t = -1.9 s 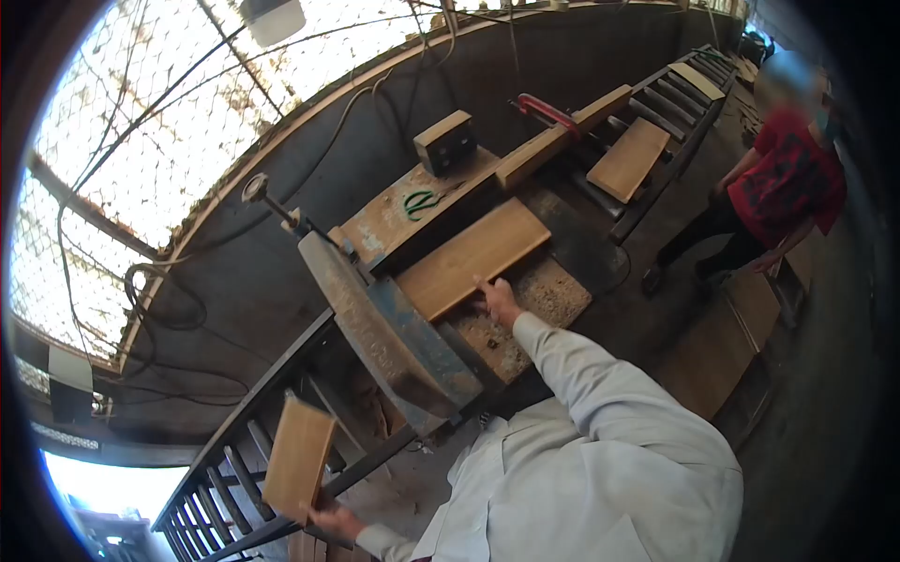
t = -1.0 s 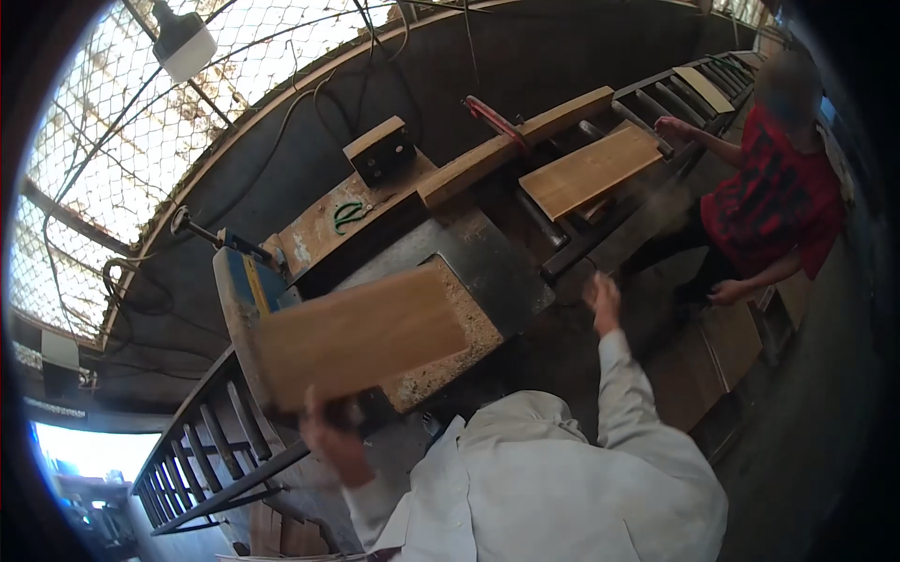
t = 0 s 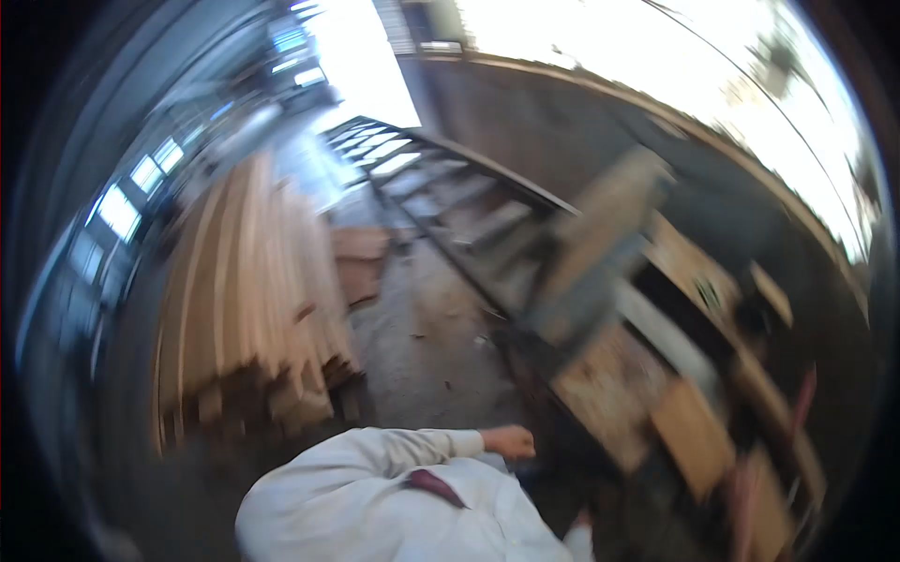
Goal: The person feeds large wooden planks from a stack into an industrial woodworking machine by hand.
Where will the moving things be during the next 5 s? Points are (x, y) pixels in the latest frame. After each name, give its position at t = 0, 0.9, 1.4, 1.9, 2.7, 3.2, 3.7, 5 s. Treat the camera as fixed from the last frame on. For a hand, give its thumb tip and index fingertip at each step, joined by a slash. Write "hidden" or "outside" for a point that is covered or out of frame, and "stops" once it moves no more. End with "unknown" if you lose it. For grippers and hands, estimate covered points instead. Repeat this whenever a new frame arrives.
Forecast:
long wide wooden plank: (208, 274) (208, 274) (208, 274) (208, 274) (155, 332) (161, 335) (209, 334) (224, 343)
left hand: (533, 453)/(526, 450) (318, 529)/(321, 532) (301, 503)/(311, 503) (258, 509)/(268, 511) (231, 462)/(240, 464) (237, 483)/(247, 485) (214, 432)/(227, 433) (250, 437)/(262, 439)
right hand: (575, 497)/(575, 502) (450, 457)/(455, 459) (258, 401)/(263, 404) (179, 396)/(183, 404) (184, 397)/(189, 402) (191, 394)/(191, 397) (282, 411)/(288, 413) (309, 426)/(330, 431)

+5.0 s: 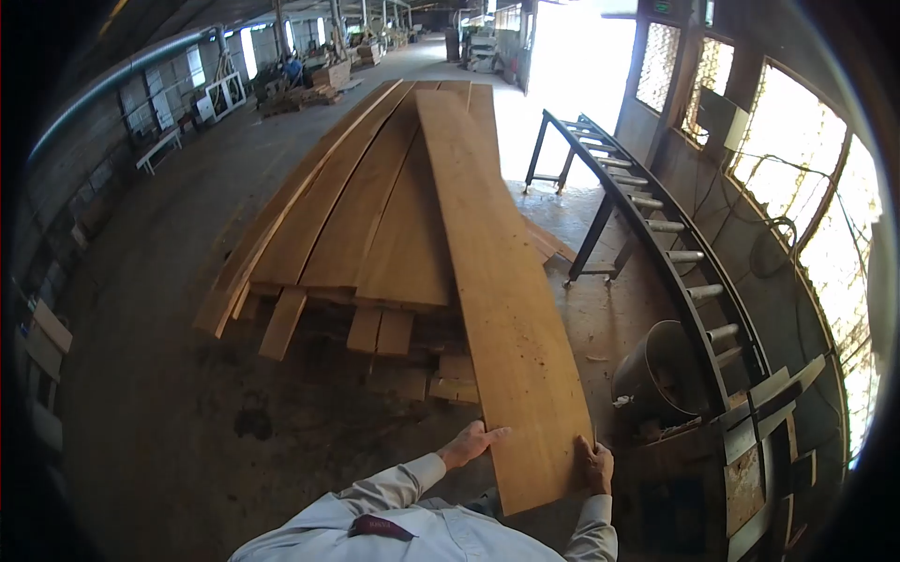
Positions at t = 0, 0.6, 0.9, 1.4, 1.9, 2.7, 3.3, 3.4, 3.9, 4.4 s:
long wide wooden plank: (499, 281) (498, 309) (515, 299) (563, 308) (600, 327) (624, 268) (722, 317) (725, 333) (729, 403) (762, 392)
left hand: (506, 430)/(507, 433) (482, 410)/(489, 412) (483, 344)/(493, 346) (556, 340)/(560, 340) (575, 370)/(580, 369) (618, 305)/(613, 304) (691, 336)/(689, 338) (687, 346)/(687, 351) (703, 341)/(699, 344) (730, 347)/(724, 349)
right hand: (582, 439)/(586, 448) (567, 453)/(566, 462) (588, 449)/(594, 457) (672, 443)/(671, 444) (682, 497)/(666, 501) (702, 490)/(688, 504) (729, 550)/(716, 551) (730, 554)/(721, 551) (751, 535)/(740, 524) (788, 509)/(775, 509)

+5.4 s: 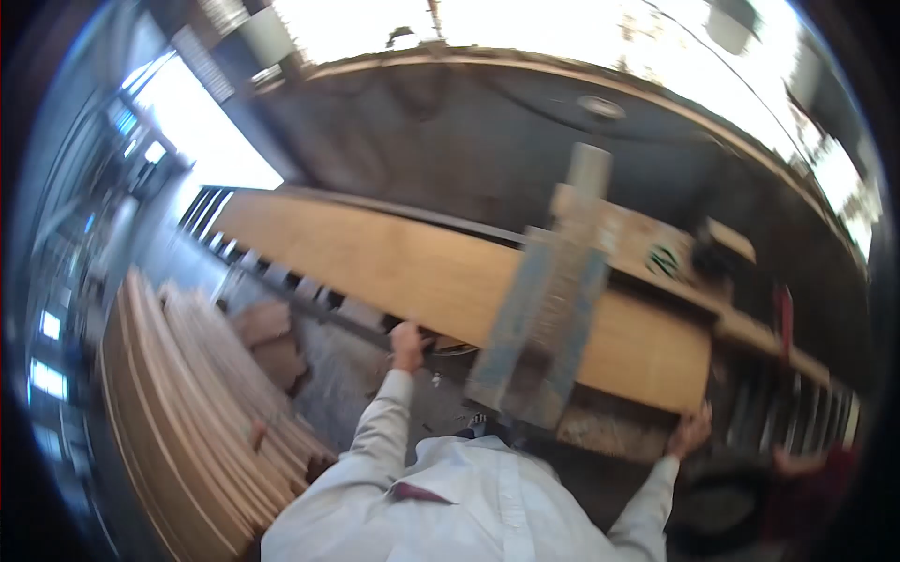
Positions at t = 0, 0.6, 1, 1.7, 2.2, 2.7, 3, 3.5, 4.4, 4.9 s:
long wide wooden plank: (471, 288) (483, 291) (524, 310) (512, 305) (500, 300) (498, 302) (510, 306) (405, 271) (454, 289) (477, 293)
short wide cut wooden panel: hidden hidden hidden hidden hidden hidden hidden (662, 400) (765, 424) (765, 424)
left hand: (413, 314)/(422, 319) (414, 311)/(425, 316) (418, 312)/(426, 317) (422, 313)/(420, 329) (420, 314)/(420, 328) (418, 314)/(421, 326) (418, 312)/(420, 323) (415, 315)/(417, 324) (474, 351)/(469, 350) (398, 308)/(402, 309)
right hand: (687, 409)/(703, 401) (686, 407)/(706, 403) (687, 409)/(712, 408) (686, 409)/(714, 407) (686, 407)/(712, 407) (638, 407)/(636, 404) (630, 389)/(628, 387) (683, 451)/(682, 446) (680, 415)/(702, 406) (686, 405)/(709, 401)

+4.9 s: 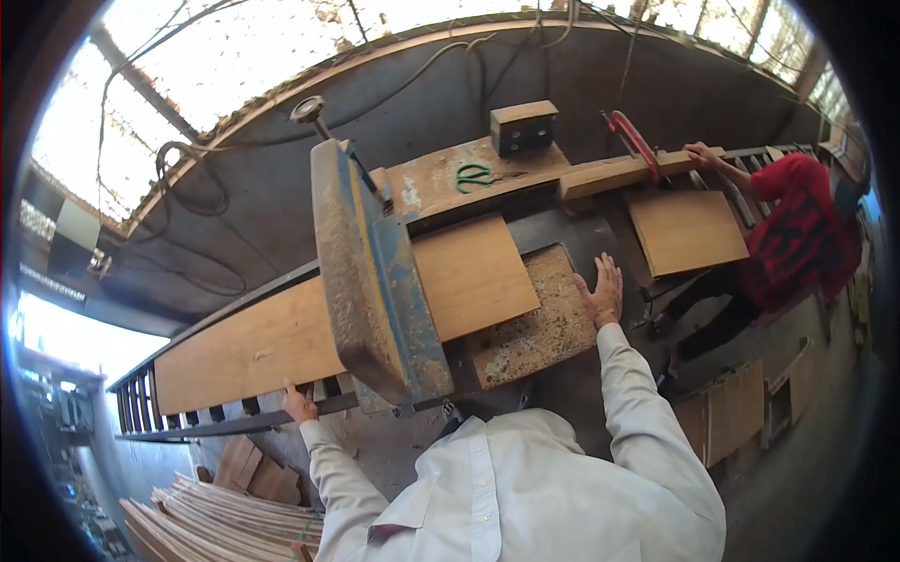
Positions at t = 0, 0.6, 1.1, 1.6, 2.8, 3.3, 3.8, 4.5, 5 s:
long wide wooden plank: (337, 320) (370, 304) (353, 313) (344, 319) (336, 326) (423, 314) (272, 345) (303, 335) (373, 307)
left hand: (288, 378)/(293, 376) (335, 365)/(342, 370) (303, 372)/(309, 373) (302, 368)/(313, 374) (315, 369)/(313, 370) (304, 370)/(310, 371) (306, 370)/(310, 371) (326, 364)/(333, 363) (294, 371)/(304, 369)
right hand: (577, 278)/(600, 256) (584, 265)/(602, 254) (590, 265)/(604, 255) (589, 264)/(605, 254) (507, 329)/(514, 302) (565, 341)/(563, 335) (713, 256)/(706, 256) (591, 288)/(615, 268) (579, 280)/(604, 261)

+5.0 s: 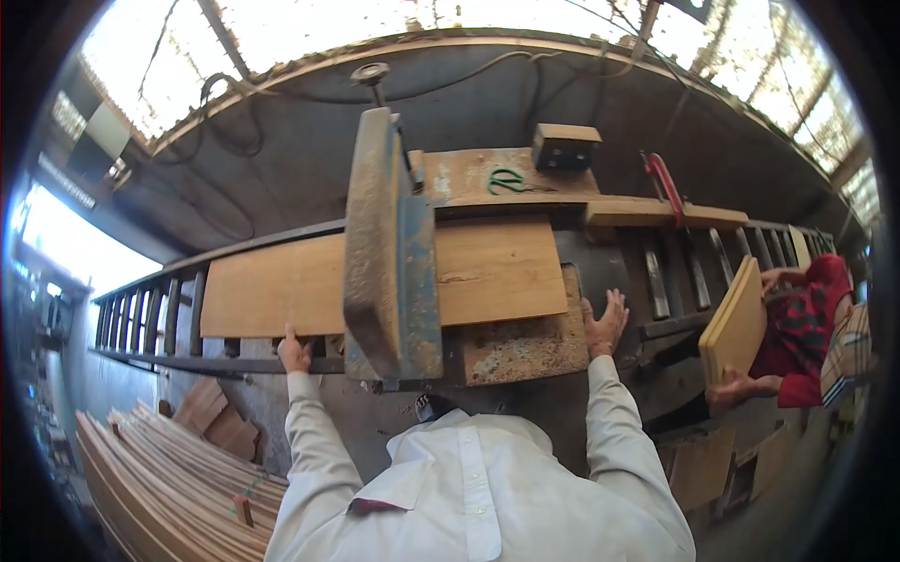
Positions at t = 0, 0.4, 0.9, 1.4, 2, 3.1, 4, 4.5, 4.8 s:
long wide wooden plank: (380, 281) (385, 281) (366, 278) (397, 279) (390, 280) (432, 273) (299, 285) (371, 292) (439, 297)
left hand: (287, 323)/(297, 324) (318, 323)/(330, 328) (278, 327)/(289, 331) (279, 325)/(292, 330) (279, 326)/(292, 331) (312, 316)/(300, 318) (290, 322)/(292, 329) (332, 340)/(341, 341) (309, 346)/(314, 344)
right hand: (585, 302)/(612, 291) (593, 299)/(606, 290) (593, 297)/(605, 291) (596, 299)/(608, 291) (596, 297)/(609, 290) (528, 304)/(523, 307) (699, 302)/(708, 304) (608, 315)/(633, 309) (607, 316)/(630, 309)

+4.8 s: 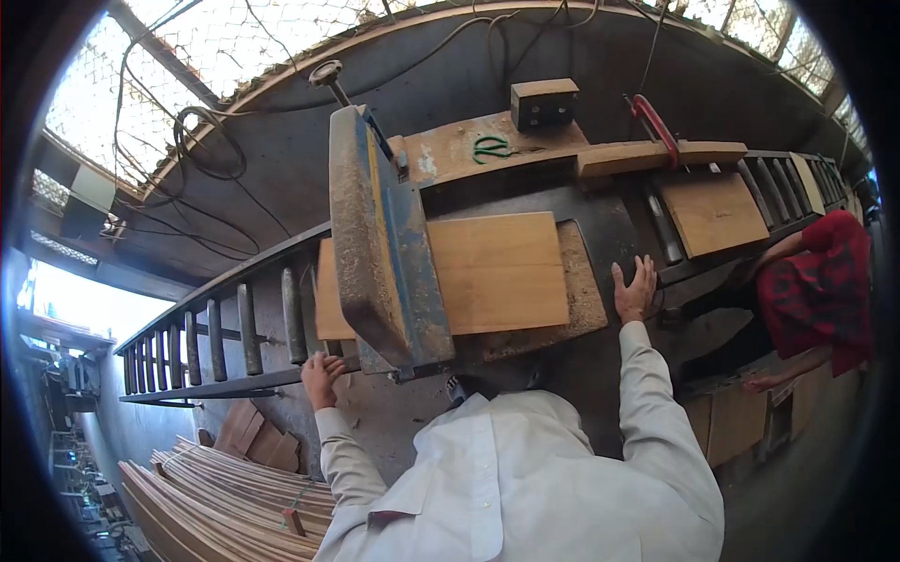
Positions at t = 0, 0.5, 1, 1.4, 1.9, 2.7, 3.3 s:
long wide wooden plank: (443, 277) (467, 271) (501, 252) (507, 250) (506, 247) (515, 250) (519, 246)
left hand: (322, 350)/(327, 347) (336, 335)/(339, 327) (363, 335)/(372, 330) (369, 341)/(377, 337) (356, 333)/(361, 327) (373, 436)/(378, 438) (400, 430)/(399, 433)
right hand: (616, 268)/(640, 257) (588, 304)/(611, 270) (612, 268)/(633, 253) (616, 262)/(636, 249) stops

